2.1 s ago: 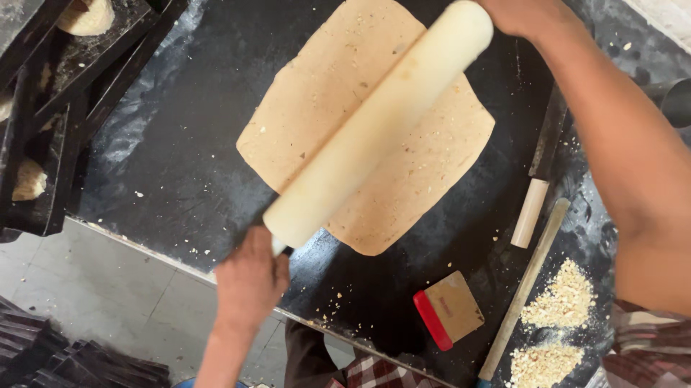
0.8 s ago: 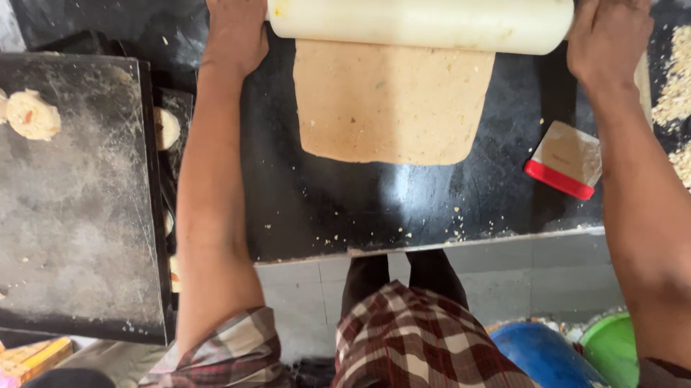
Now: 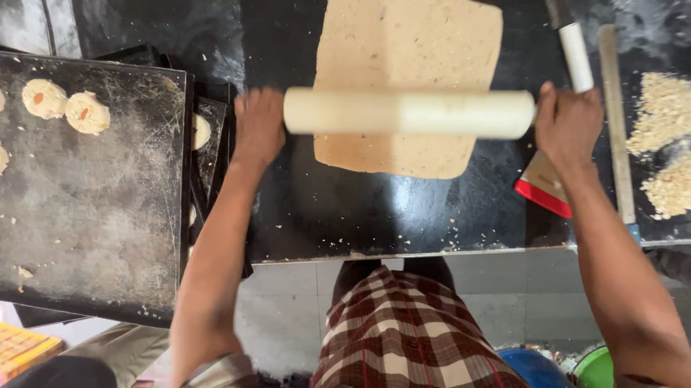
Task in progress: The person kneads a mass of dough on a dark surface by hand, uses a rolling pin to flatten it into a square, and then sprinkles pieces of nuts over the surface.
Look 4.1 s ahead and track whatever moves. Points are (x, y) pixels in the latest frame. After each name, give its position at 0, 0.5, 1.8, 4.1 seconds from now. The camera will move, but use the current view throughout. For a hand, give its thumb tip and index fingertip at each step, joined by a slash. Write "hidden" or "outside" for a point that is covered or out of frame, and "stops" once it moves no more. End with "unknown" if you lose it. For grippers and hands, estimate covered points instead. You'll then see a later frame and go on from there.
white rolling pin: (408, 113) outside outside hidden
knife with white handle: (568, 26) (568, 26) outside outside
left hand: (273, 121)/(283, 100) (251, 5)/outside outside (380, 108)/(354, 61)
right hand: (550, 92)/(549, 112) outside/(556, 9) outside outside

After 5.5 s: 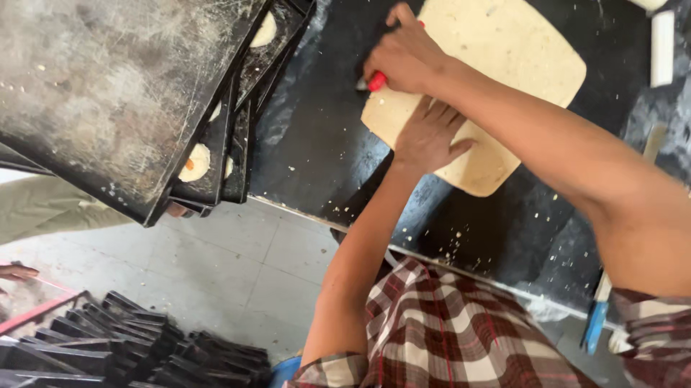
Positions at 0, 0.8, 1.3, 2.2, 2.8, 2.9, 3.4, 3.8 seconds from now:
dough scraper with red handle: (375, 82) (392, 190) (438, 169) (539, 158) (600, 130) (570, 100) (652, 85) (641, 30)
left hand: (473, 145)/(464, 106) (381, 232)/(382, 224) (363, 233)/(368, 221) (509, 178)/(535, 149) (525, 170)/(548, 135) (523, 168)/(545, 134) (559, 90)/(578, 45) (565, 98)/(586, 47)
right hand: (390, 75)/(372, 77) (396, 203)/(398, 180) (440, 184)/(440, 168) (523, 169)/(550, 170) (569, 136)/(607, 135) (554, 123)/(596, 116) (606, 100)/(646, 91) (629, 55)/(642, 49)

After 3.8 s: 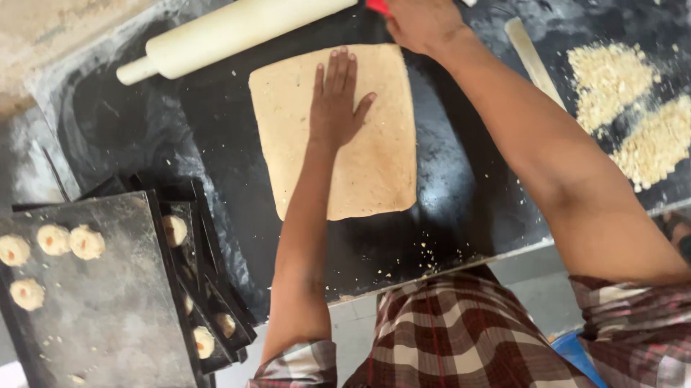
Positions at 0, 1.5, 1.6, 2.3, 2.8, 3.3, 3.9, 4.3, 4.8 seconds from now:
dough scraper with red handle: (377, 6) hidden (238, 87) (260, 198) (249, 216) (300, 218) (313, 230) (364, 195) (436, 146)
left hand: (374, 93)/(351, 54) (319, 192)/(294, 155) (318, 193)/(294, 155) (332, 175)/(306, 154) (323, 175)/(305, 150) (316, 175)/(323, 145) (318, 168)/(318, 140) (338, 173)/(328, 143) (313, 280)/(297, 271)

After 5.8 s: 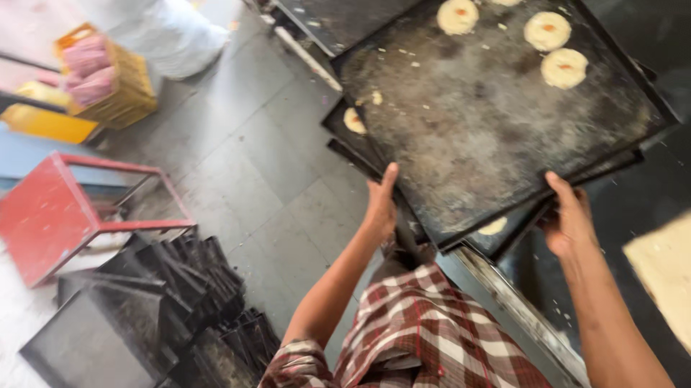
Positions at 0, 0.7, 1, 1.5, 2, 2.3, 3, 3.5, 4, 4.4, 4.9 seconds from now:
stack of black baking trays with cookies: (499, 113) (462, 115) (455, 88) (429, 48) (533, 107) stops
left hand: (394, 167)/(380, 165) (356, 146)/(369, 144) (352, 129)/(367, 127) (339, 129)/(347, 117) (586, 286)/(618, 259) (611, 310)/(638, 289) (626, 304)/(638, 274) (471, 293)/(478, 317) (488, 317)/(499, 332) (628, 325)/(630, 334) outside
right hand: (551, 176)/(554, 176) (509, 167)/(523, 171) (504, 151)/(516, 156) (532, 197)/(530, 182) (614, 368)/(638, 361) outside (658, 301)/outside (585, 278)/(597, 255) (492, 357)/(479, 336) outside outside

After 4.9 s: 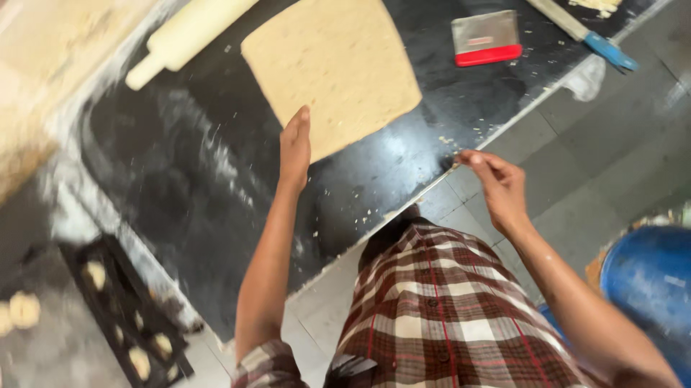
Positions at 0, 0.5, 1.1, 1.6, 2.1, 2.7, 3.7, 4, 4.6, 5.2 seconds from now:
handful of chopped nuts: hidden outside outside outside (378, 42) (305, 8) (312, 78) (257, 47) (334, 41) (333, 31)
left hand: (307, 114)/(307, 107) (373, 77)/(361, 45) (393, 50)/(380, 23) (367, 74)/(348, 51) (268, 92)/(262, 83) (274, 66)/(264, 44) (222, 40)/(232, 33) (206, 52)/(224, 37) (300, 132)/(287, 106) (358, 109)/(359, 73)
right hand: (474, 156)/(465, 152) (587, 29)/outside outside outside (369, 39)/(367, 47) (294, 8)/(303, 12) unknown

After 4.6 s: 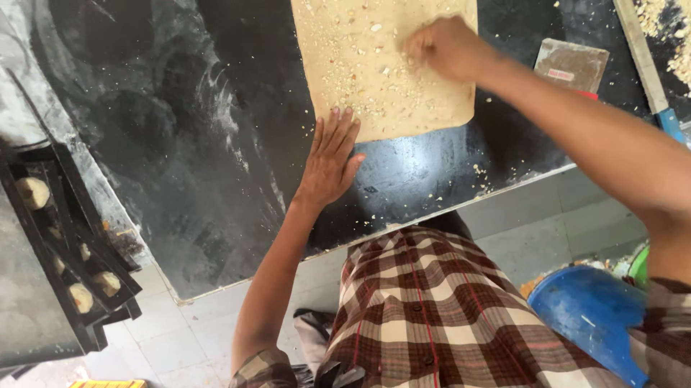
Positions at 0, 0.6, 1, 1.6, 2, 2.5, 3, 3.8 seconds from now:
handful of chopped nuts: (421, 47) (415, 25) (420, 7) (379, 45) stops
left hand: (363, 153)/(356, 119) (437, 152)/(456, 117) outside (671, 300)/outside (508, 178)/(512, 133) (388, 93)/(353, 59) (415, 44)/(384, 11) (278, 116)/(266, 94)
right hand: (412, 56)/(403, 54) (420, 32)/(410, 34) (427, 16)/(424, 13) outside outside (683, 8)/outside (683, 9)/outside outside

